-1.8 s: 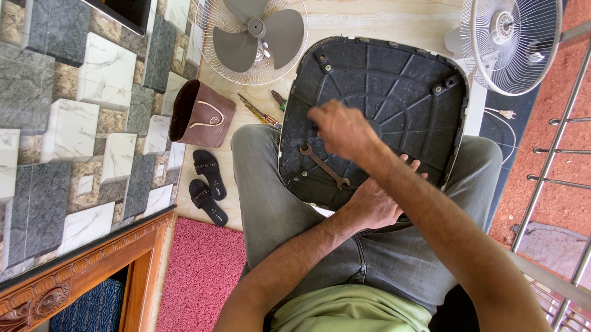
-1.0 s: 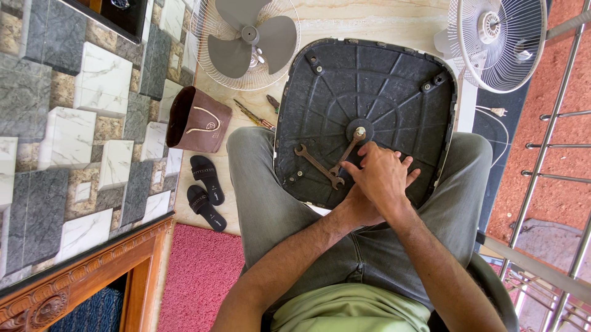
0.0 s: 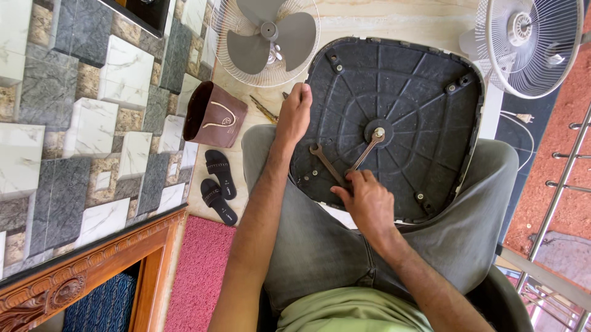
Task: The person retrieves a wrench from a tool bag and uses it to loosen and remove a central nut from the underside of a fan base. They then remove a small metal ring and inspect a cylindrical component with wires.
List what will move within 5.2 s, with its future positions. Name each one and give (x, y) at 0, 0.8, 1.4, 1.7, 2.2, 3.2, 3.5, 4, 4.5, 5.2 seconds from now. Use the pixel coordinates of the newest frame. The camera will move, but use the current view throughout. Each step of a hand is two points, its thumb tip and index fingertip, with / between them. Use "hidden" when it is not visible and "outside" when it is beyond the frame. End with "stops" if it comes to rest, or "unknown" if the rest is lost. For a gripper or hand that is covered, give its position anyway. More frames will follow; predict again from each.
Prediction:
black square fan base: (384, 129) (384, 129) (381, 130) (381, 131) (382, 130) (381, 131) (381, 130) (380, 132) (381, 131) (375, 138)
rusty open-end wrench: (366, 153) (367, 156) (397, 153) (393, 174) (379, 193) stops
dark brown open-end wrench: (330, 167) (321, 106) (315, 106) stops
left hand: (306, 88)/(306, 96) (324, 104)/(308, 85) (318, 103)/(307, 86) (320, 103)/(308, 83) (319, 103)/(307, 87) (319, 103)/(309, 91) (318, 103)/(308, 89) (318, 103)/(307, 88) (318, 104)/(309, 94) (318, 107)/(308, 85)
right hand: (333, 188)/(351, 179) (348, 158)/(373, 149) (410, 173)/(418, 155) (414, 177)/(405, 169) (371, 133)/(378, 125) (374, 135)/(379, 121) (376, 134)/(380, 120) (374, 137)/(380, 119) (375, 135)/(378, 117) (373, 144)/(389, 114)

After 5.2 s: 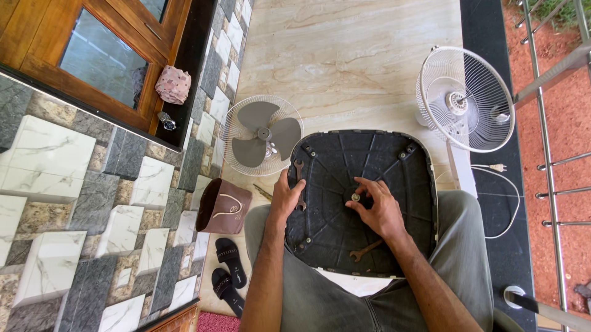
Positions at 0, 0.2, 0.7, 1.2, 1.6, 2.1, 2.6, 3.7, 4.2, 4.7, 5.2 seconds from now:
silver bolt: (356, 197) (355, 198) (356, 199) (356, 200) (356, 200) (356, 200) (356, 199) (355, 197) (358, 195) (376, 191) hidden
right hand: (351, 206)/(357, 180) (351, 206)/(354, 182) (357, 201)/(351, 182) (353, 208)/(357, 181) (358, 203)/(349, 183) (354, 207)/(354, 182) (352, 206)/(353, 182) (355, 206)/(354, 176) (360, 197)/(355, 185) (380, 181)/(377, 185) (446, 160)/(436, 167)

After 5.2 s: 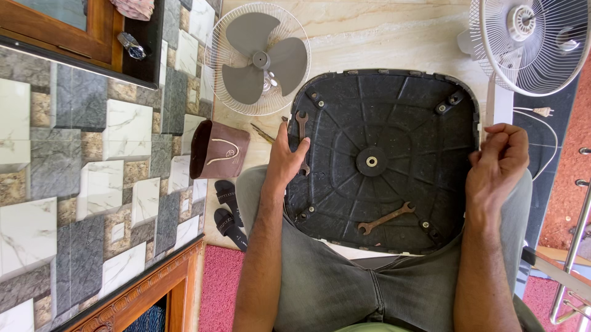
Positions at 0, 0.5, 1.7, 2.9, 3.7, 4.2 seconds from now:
silver bolt: hidden hidden hidden (401, 159) (501, 145) hidden
right hand: (504, 128)/(487, 135) (464, 127)/(466, 155) (465, 126)/(465, 152) (386, 151)/(387, 142) (500, 143)/(485, 139) (498, 141)/(475, 144)

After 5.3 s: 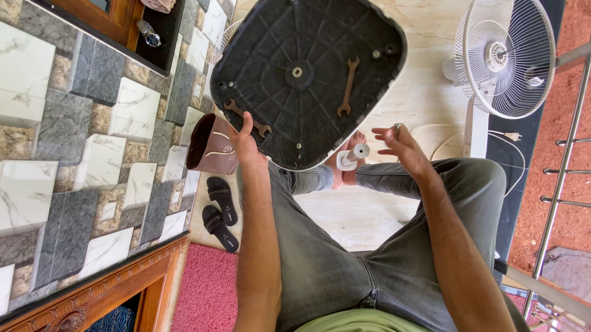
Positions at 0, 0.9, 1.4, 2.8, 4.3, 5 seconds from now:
black square fan base: (303, 76) (294, 82) (309, 79) (321, 91) (372, 220) (374, 218)
dark brown open-end wrench: (248, 117) (243, 121) (247, 118) (255, 115) (293, 204) (297, 199)
silver bolt: (397, 129) hidden hidden (432, 73) (489, 225) (450, 216)
white fan stand pole: (354, 155) (373, 161) (415, 86) (407, 86) stops
left hand: (247, 113)/(236, 104) (241, 116)/(232, 110) (251, 110)/(243, 102) (265, 103)/(254, 95) (298, 206)/(289, 187) (308, 201)/(291, 175)
right hand: (387, 127)/(383, 133) (394, 172)/(397, 162) (408, 119)/(424, 112) (422, 69)/(420, 74) (470, 230)/(483, 241) (416, 229)/(439, 211)

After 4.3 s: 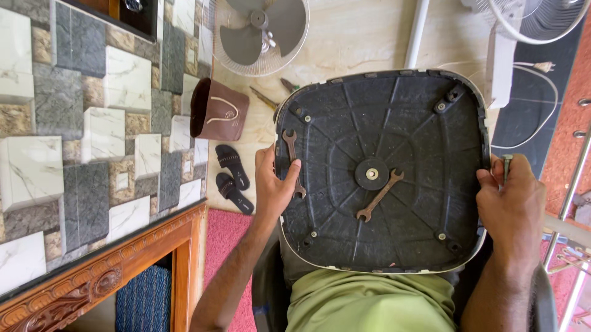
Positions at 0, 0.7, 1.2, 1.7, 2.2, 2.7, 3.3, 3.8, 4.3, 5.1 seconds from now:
black square fan base: (378, 172) (379, 170) (379, 170) (379, 170) (379, 170) (383, 175) (379, 170) (397, 172) (368, 156) (394, 185)
rusty open-end wrench: (380, 196) (380, 196) (383, 191) (384, 202) (386, 203) (391, 212) stops
dark brown open-end wrench: (295, 164) (298, 159) (297, 160) (313, 171) (346, 180) (348, 188) stops
silver bolt: (507, 166) (466, 161) (394, 203) (395, 202) (398, 209) (402, 217) stops
left hand: (298, 164)/(287, 145) (307, 156)/(286, 129) (310, 171)/(294, 147) (313, 194)/(299, 160) (336, 201)/(338, 178) (292, 171)/(279, 147) (291, 172)/(281, 147) (270, 143)/(269, 128) (263, 128)/(264, 120) (281, 118)/(279, 98)
right hand: (485, 173)/(500, 183) (424, 174)/(450, 153) (403, 204)/(388, 190) (399, 201)/(391, 181) (404, 216)/(398, 201) (488, 160)/(496, 145) (475, 147)/(484, 144) (451, 154)/(454, 141) (360, 141)/(354, 131) (386, 163)/(386, 162)

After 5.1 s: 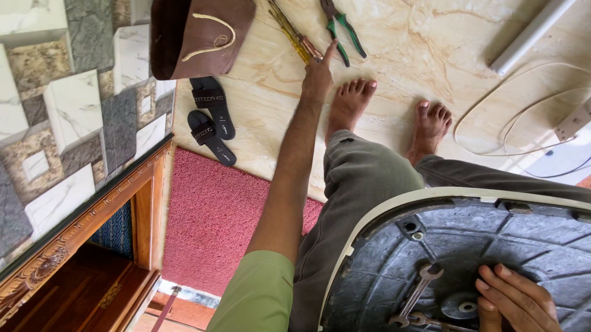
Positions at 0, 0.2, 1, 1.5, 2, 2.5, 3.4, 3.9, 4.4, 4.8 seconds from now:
black square fan base: (464, 286) (469, 286) (483, 304) outside stops
screwdriver with worn red and white handle: (301, 37) (311, 35) (309, 48) hidden hidden outside outside outside outside outside
left hand: (324, 74)/(333, 41) (329, 70)/(335, 47) (322, 71)/(319, 61) unknown
right hand: (482, 286)/(483, 283) (486, 282)/(487, 278) (507, 309)/(508, 303) outside outside unknown

